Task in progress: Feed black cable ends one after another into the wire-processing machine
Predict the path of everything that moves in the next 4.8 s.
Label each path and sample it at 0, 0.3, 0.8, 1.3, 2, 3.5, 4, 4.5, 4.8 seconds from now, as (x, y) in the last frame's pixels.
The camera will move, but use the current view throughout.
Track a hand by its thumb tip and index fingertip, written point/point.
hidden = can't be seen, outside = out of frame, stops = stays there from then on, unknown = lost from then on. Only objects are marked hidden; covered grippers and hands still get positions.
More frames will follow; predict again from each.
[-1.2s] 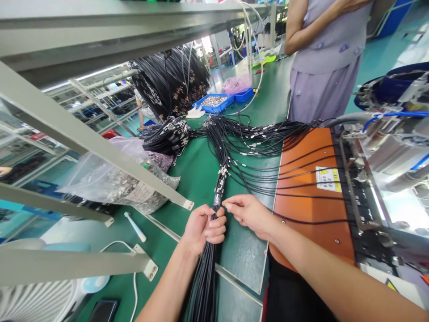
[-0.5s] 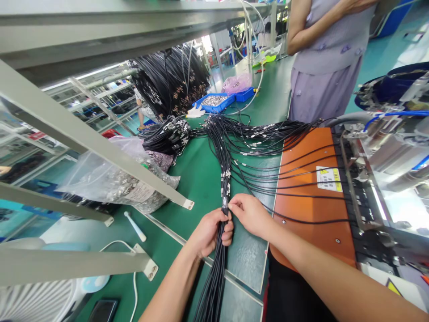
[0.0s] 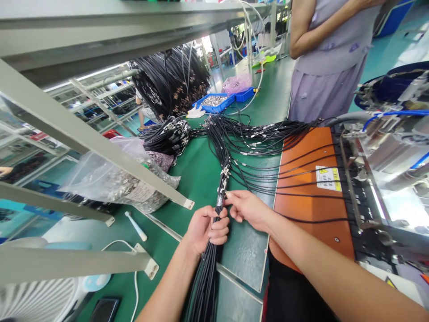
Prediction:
large bundle of black cables: (212, 245) (220, 240) (222, 239) (221, 238) (210, 247) (211, 250) (224, 258) (213, 258) (214, 258)
clear plastic wrap strip: (219, 206) (219, 206) (224, 205) (222, 205) (217, 205) (215, 205) (224, 209) (171, 262) (183, 240)
left hand: (222, 217)/(223, 219) (225, 212)/(225, 211) (224, 210)/(226, 218) (219, 211)/(218, 213) (225, 208)/(224, 209) (221, 204)/(225, 203) (223, 215)/(220, 197) (218, 199)/(223, 200) (225, 205)/(227, 205)
right hand: (226, 194)/(224, 205) (221, 187)/(225, 197) (218, 189)/(226, 195) (219, 190)/(225, 197) (221, 212)/(218, 194) (227, 211)/(221, 212) (229, 198)/(229, 203) (221, 229)/(216, 228) (223, 212)/(221, 203)

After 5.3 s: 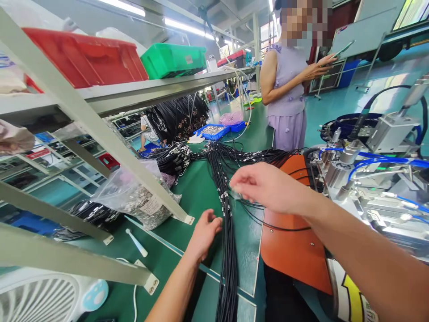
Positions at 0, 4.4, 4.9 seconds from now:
large bundle of black cables: (229, 250) (233, 230) (237, 239)
left hand: (220, 215)/(214, 208) (241, 242)/(233, 230) (228, 197)/(227, 195)
right hand: (236, 192)/(231, 196) (230, 214)/(231, 221) (233, 206)/(237, 205)

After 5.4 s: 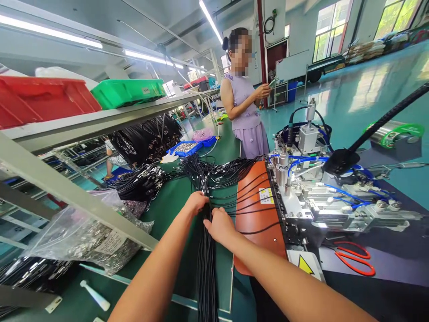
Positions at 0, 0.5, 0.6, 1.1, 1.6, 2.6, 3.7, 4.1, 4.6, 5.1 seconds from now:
small bunch of black cables: (205, 210) (201, 217) (205, 218) (282, 238) (263, 234) (262, 237) (261, 233) stops
single black cable: hidden hidden hidden hidden (280, 240) (277, 240) (275, 237) (276, 237) (275, 238) (274, 232)
right hand: (206, 219)/(209, 214) (186, 234)/(192, 233) (189, 240)/(193, 240) (291, 230)/(278, 246) (355, 253)/(333, 253) (316, 241)/(309, 250) (309, 251)/(304, 248) (302, 246)/(304, 250) (315, 244)/(318, 252) (311, 238)/(318, 251)

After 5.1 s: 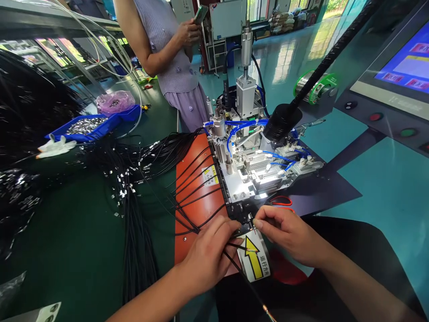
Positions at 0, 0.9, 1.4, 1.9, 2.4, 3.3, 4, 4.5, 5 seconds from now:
left hand: (232, 242)/(243, 233) (229, 230)/(237, 225) stops
right hand: (254, 222)/(261, 232) (254, 209)/(256, 220) (254, 209)/(256, 221) (254, 209)/(255, 220) (254, 209)/(256, 220) (253, 219)/(254, 228) (257, 212)/(250, 211) (255, 211)/(255, 219) (256, 210)/(255, 219)

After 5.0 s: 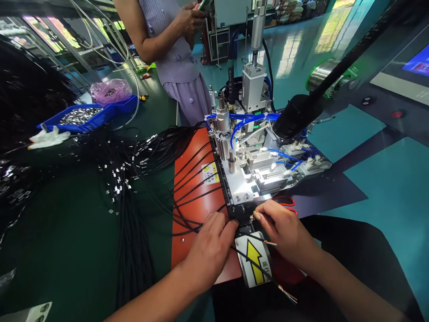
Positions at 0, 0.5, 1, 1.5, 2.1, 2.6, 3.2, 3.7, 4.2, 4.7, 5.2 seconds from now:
small bunch of black cables: (197, 232) (198, 231) (197, 231) (195, 234) (203, 238) (200, 244) (201, 248) (201, 249) (203, 238) stops
single black cable: (216, 224) (215, 225) (215, 225) (215, 225) (213, 216) stops
left hand: (232, 231)/(239, 226) (231, 231)/(238, 226) (231, 231)/(239, 225) (228, 247)/(239, 224) (243, 254)/(255, 240) (237, 246)/(250, 235) (243, 257)/(250, 243) (242, 256)/(250, 244) (251, 246)/(257, 240) (246, 246)/(252, 237) (245, 245)/(252, 239)
right hand: (259, 212)/(257, 221) (259, 212)/(258, 222) (259, 212)/(259, 224) (261, 212)/(259, 220) (256, 245)/(251, 239) (274, 298)/(272, 281) outside outside (280, 250)/(276, 236) (272, 228)/(263, 224) (266, 219)/(256, 226)

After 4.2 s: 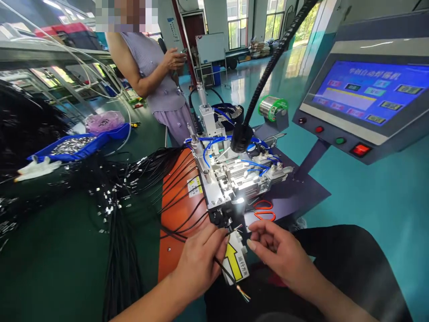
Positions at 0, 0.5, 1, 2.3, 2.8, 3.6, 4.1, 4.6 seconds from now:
right hand: (250, 242)/(249, 232) (242, 224)/(238, 223) (237, 217)/(232, 226) (244, 231)/(237, 219) (244, 235)/(235, 222) (242, 233)/(235, 222) (242, 235)/(234, 228) (237, 227)/(235, 233)

